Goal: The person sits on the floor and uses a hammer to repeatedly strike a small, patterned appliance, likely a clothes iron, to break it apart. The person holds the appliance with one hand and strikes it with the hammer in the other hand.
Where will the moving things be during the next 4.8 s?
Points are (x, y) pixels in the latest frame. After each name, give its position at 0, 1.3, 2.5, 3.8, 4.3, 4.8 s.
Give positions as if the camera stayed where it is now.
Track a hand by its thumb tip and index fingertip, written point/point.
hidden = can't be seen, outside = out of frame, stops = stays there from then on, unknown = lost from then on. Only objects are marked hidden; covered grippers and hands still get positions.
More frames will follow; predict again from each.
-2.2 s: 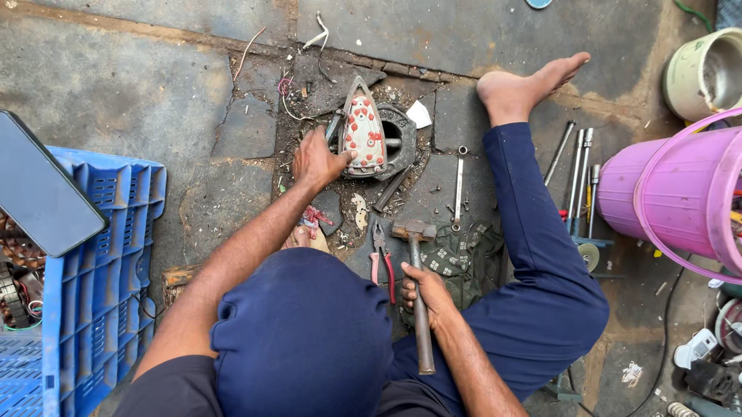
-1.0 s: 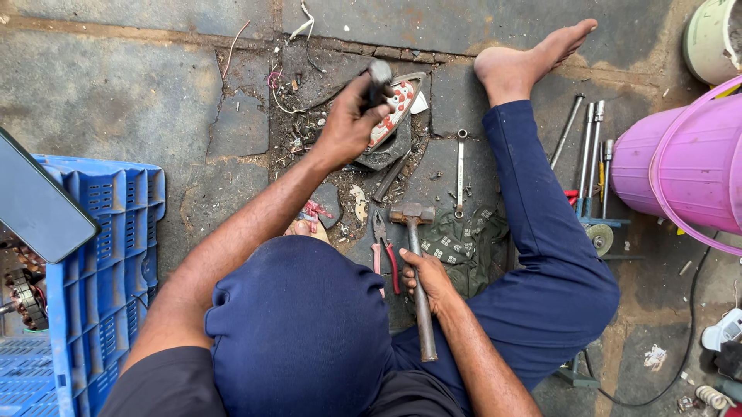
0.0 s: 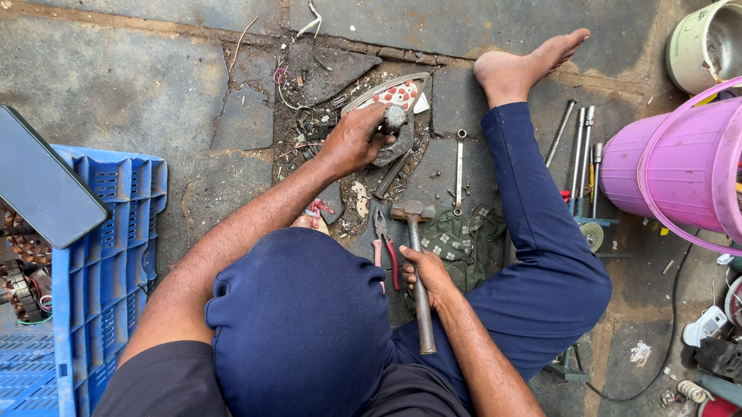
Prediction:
small sledge hammer: (417, 265) (419, 266) (451, 224) (470, 258) (459, 259) (667, 340)
patterned clothes iron soleplate: (387, 98) (392, 101) (372, 101) stops
steel chisel: (388, 123) (388, 123) hidden (398, 119) (410, 116) (408, 138)
left hand: (394, 138)/(392, 116) (401, 140)/(386, 123) (398, 156)/(411, 142) (402, 133)/(403, 97) (390, 130)/(419, 95) (387, 151)/(421, 122)
right hand: (404, 248)/(407, 254) (405, 250)/(409, 256) (444, 241)/(450, 249) (473, 253)/(457, 269) (460, 257)/(446, 272) (713, 307)/(719, 287)

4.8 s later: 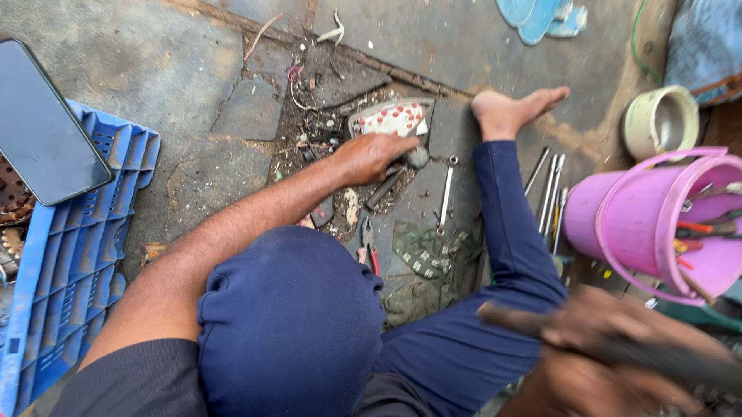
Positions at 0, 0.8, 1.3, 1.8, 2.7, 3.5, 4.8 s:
small sledge hammer: (626, 347) (465, 264) (468, 258) (524, 239) (474, 263) (629, 355) (376, 216)
steel chisel: (406, 156) (397, 132) (404, 138) (409, 139) (401, 131) (400, 161) (293, 176)
left hand: (385, 165)/(420, 144) (396, 147)/(409, 112) (398, 150)/(418, 117) (391, 150)/(419, 120) (397, 146)/(409, 107) (374, 168)/(409, 149) (288, 167)/(284, 163)
right hand: (662, 321)/(668, 304) (465, 265)/(449, 278) (469, 264)/(451, 273) (520, 278)/(499, 271) (477, 270)/(455, 278) (688, 356)/(668, 325) (359, 220)/(368, 219)

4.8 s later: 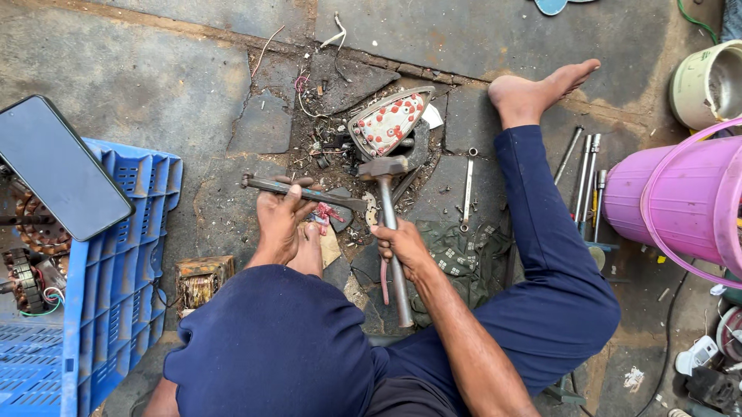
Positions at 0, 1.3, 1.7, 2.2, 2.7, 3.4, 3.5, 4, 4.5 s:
small sledge hammer: (390, 226) (443, 271) (664, 370) (495, 250) (495, 261) (488, 263) (487, 261) (479, 260) (690, 393)
steel chisel: (301, 192) (400, 141) (410, 155) (402, 136) (400, 127) (396, 116) (395, 116) (403, 124) (409, 155)
left hand: (296, 184)/(292, 180) (400, 149)/(407, 125) (407, 162)/(413, 140) (407, 144)/(408, 109) (408, 143)/(400, 125) (405, 131)/(400, 114) (404, 132)/(399, 115) (410, 142)/(402, 123) (400, 160)/(415, 141)
right hand: (372, 231)/(381, 230) (422, 274)/(432, 277) (736, 402)/(641, 326) (500, 257)/(476, 266) (497, 268)/(474, 277) (490, 265)/(469, 277) (489, 266)/(468, 278) (482, 267)/(463, 279) (684, 327)/(637, 279)

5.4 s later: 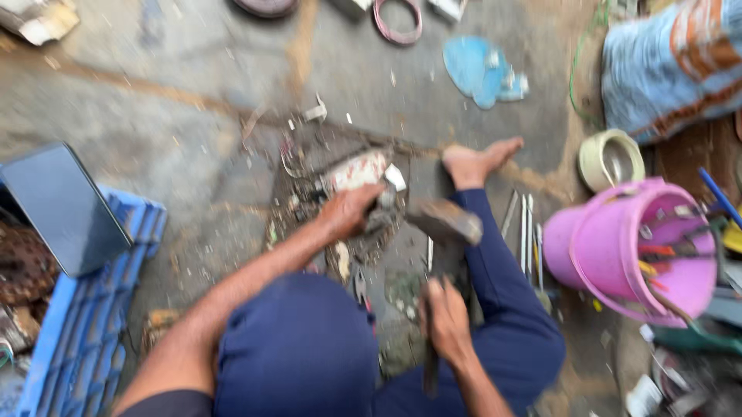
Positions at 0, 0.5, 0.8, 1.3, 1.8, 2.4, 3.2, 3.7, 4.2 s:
small sledge hammer: (438, 272) (412, 296) (412, 310) (408, 304) stops
patterned clothes iron soleplate: (357, 171) (371, 172) (365, 174) (367, 175) (379, 172) (391, 166) (384, 171) (386, 169) (395, 167)
steel chisel: (380, 202) (351, 162) (314, 184) (316, 198) (348, 166) (371, 183) stops
left hand: (364, 199)/(383, 180) (365, 174)/(358, 165) (346, 182)/(337, 162) (348, 214)/(338, 166) (371, 178)/(353, 180) (379, 191)/(375, 181) (381, 199)/(369, 189) (384, 201)/(374, 188) (385, 199)/(379, 185)
right hand: (428, 267)/(425, 284) (397, 290)/(407, 302) (401, 294)/(408, 306) (396, 290)/(401, 299) stops

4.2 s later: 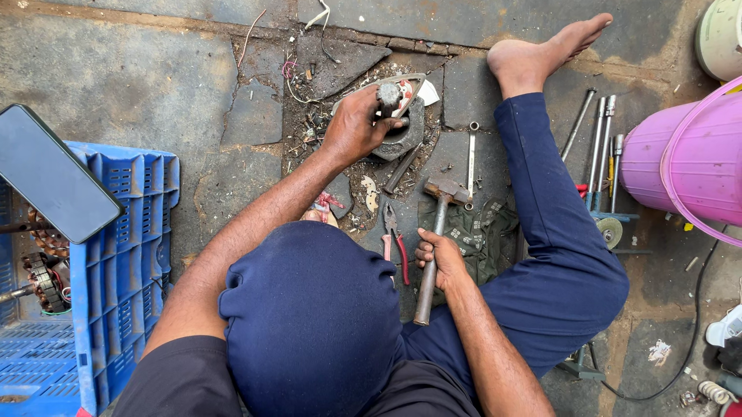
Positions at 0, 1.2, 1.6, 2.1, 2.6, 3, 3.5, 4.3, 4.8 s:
small sledge hammer: (436, 240) (493, 211) (503, 215) (476, 251) (477, 248) (664, 369) (492, 201) (490, 248) (533, 223)
patterned clothes iron soleplate: (387, 94) (329, 107) stops
steel chisel: (386, 101) (402, 123) (416, 131) (388, 88) (386, 89) (405, 110) (392, 78) (381, 78) (394, 88)
left hand: (403, 125)/(394, 107) (393, 132)/(394, 115) (390, 145)/(409, 136) (400, 108)/(392, 92) (400, 108)/(387, 101) (408, 124)/(400, 112) (388, 112)/(387, 79) (398, 94)/(388, 86) (405, 104)/(394, 80)
right hand: (423, 230)/(428, 236) (468, 249)/(473, 247) (476, 215)/(477, 219) (477, 257)/(460, 269) (484, 255)/(466, 267) (706, 361)/(625, 345) (496, 231)/(477, 244) (494, 249)/(473, 262) (534, 258)/(507, 260)

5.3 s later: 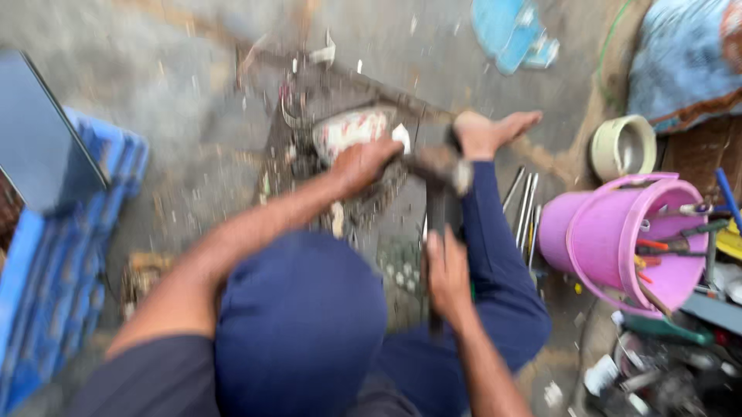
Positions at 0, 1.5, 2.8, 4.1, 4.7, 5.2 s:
small sledge hammer: (439, 220) (429, 285) (462, 264) (445, 253) (452, 280) (462, 262)
patterned clothes iron soleplate: (354, 132) (389, 155) (362, 150) stops
steel chisel: (392, 152) (379, 130) (398, 151) (391, 143) (396, 134) (404, 144)
left hand: (395, 162)/(399, 152) (393, 151)/(384, 148) (398, 163)/(400, 136) (389, 167)/(390, 149) (406, 150)/(395, 140) (404, 154)/(404, 142)
right hand: (438, 245)/(433, 256) (427, 286)/(417, 303) (464, 286)/(444, 293) (445, 278)/(431, 291) (454, 289)/(437, 303) (465, 284)/(447, 293)

